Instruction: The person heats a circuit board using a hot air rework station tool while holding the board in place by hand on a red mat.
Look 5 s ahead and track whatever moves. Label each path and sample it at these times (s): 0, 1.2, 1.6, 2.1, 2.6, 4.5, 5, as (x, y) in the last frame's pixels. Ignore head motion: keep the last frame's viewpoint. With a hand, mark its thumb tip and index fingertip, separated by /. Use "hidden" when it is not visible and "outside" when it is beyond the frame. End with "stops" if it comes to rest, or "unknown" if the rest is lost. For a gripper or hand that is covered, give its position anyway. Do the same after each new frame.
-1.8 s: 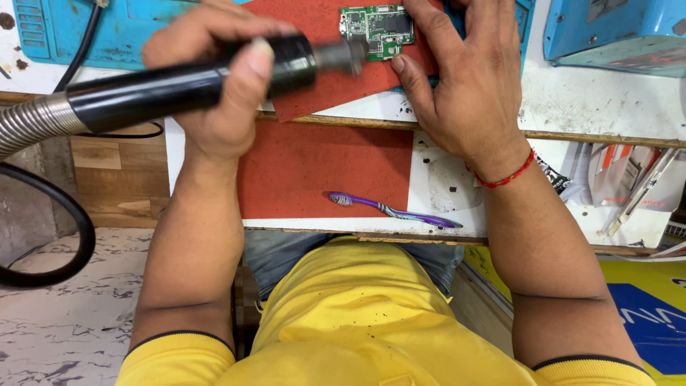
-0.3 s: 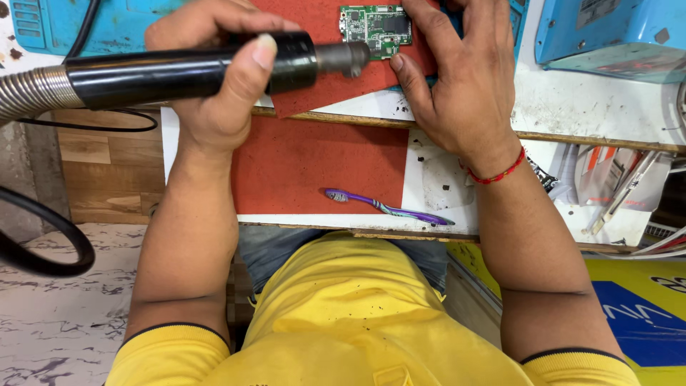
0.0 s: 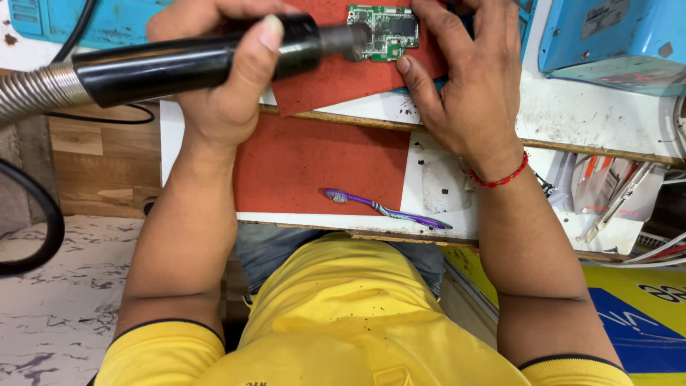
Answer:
black hot air gun: (198, 62) (191, 51) (208, 66) (185, 66) (188, 62) (182, 65) (182, 67)
left hand: (277, 35)/(275, 23) (264, 18)/(265, 13) (271, 27)/(272, 22) (261, 27)/(261, 18) (261, 27)/(261, 17) (258, 45)/(255, 53) (260, 56)/(234, 37)
right hand: (407, 61)/(421, 10) (413, 58)/(425, 5) (424, 46)/(425, 6) (419, 50)/(424, 10) (421, 52)/(427, 9) (420, 61)/(425, 59) (418, 71)/(419, 42)

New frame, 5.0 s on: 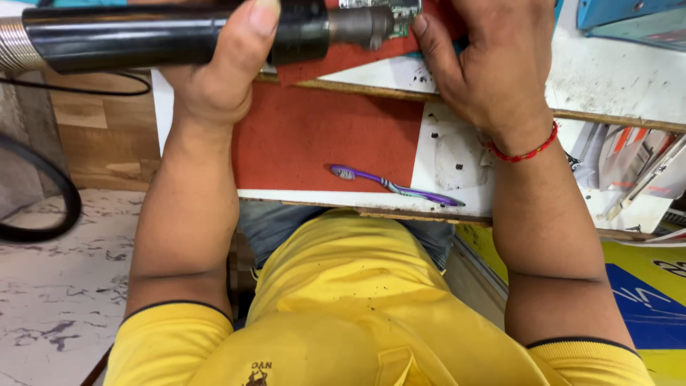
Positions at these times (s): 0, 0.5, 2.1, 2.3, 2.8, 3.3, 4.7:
black hot air gun: (177, 35) (180, 32) (200, 32) (197, 31) (188, 30) (186, 31) (168, 20)
left hand: (261, 23)/(232, 0) (249, 2)/outside (281, 4)/outside outside outside (263, 0)/(247, 11) outside

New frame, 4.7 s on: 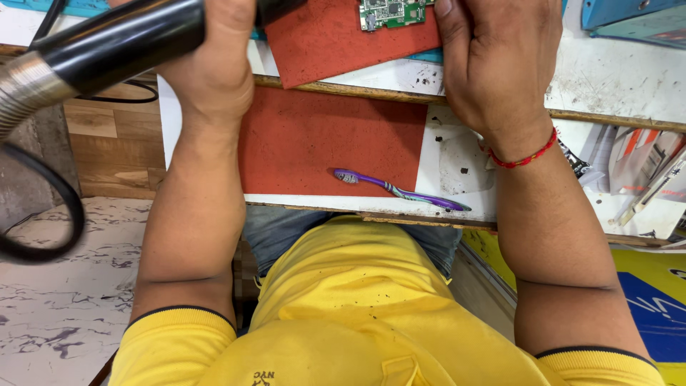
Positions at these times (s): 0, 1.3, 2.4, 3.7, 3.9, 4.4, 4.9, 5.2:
black hot air gun: (171, 24) (172, 27) (194, 36) (187, 40) (200, 48) (182, 37) (175, 45) (183, 51)
small green circuit board: (396, 7) outside outside outside outside outside stops
left hand: outside outside outside outside outside outside outside (263, 4)/outside
right hand: (457, 12)/outside (433, 34)/outside (427, 33)/outside (428, 33)/outside (432, 34)/outside (432, 39)/outside stops

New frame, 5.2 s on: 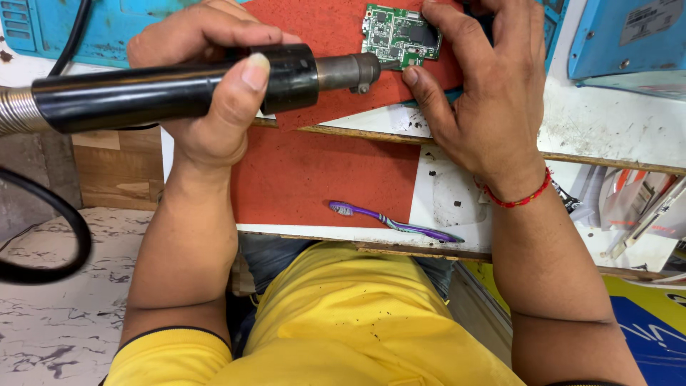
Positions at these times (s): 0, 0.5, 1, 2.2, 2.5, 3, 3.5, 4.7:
black hot air gun: (177, 92) (177, 91) (129, 73) (185, 83) (183, 77) (194, 85) (194, 92) (182, 79)
small green circuit board: (400, 38) (402, 38) (399, 39) (407, 30) (400, 39) (377, 50) (375, 44) (400, 40)
left hand: (257, 49)/(259, 40) (253, 49)/(255, 28) (179, 32)/(210, 36) (258, 43)/(235, 27) (266, 43)/(240, 26) (278, 63)/(285, 49) (263, 36)/(243, 25) (266, 45)/(244, 37)
right hand: (422, 77)/(436, 21) (421, 80)/(437, 21) (417, 78)/(435, 19) (434, 75)/(442, 20) (419, 76)/(433, 23) (432, 77)/(422, 29) (418, 70)/(421, 31) (419, 79)/(438, 22)

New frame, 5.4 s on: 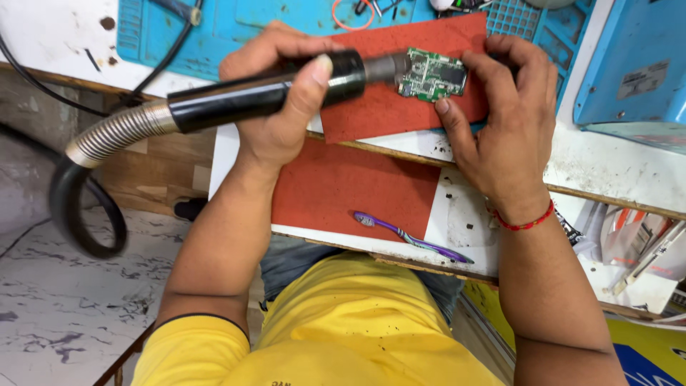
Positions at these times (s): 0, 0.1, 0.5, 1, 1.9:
black hot air gun: (266, 93) (282, 110) (273, 99) (273, 100) (270, 105)
small green circuit board: (432, 76) (434, 76) (431, 81) (426, 83) (421, 85)
right hand: (444, 104)/(469, 63) (443, 105)/(468, 65) (439, 108)/(464, 68) (438, 115)/(455, 71) (434, 116)/(452, 74)

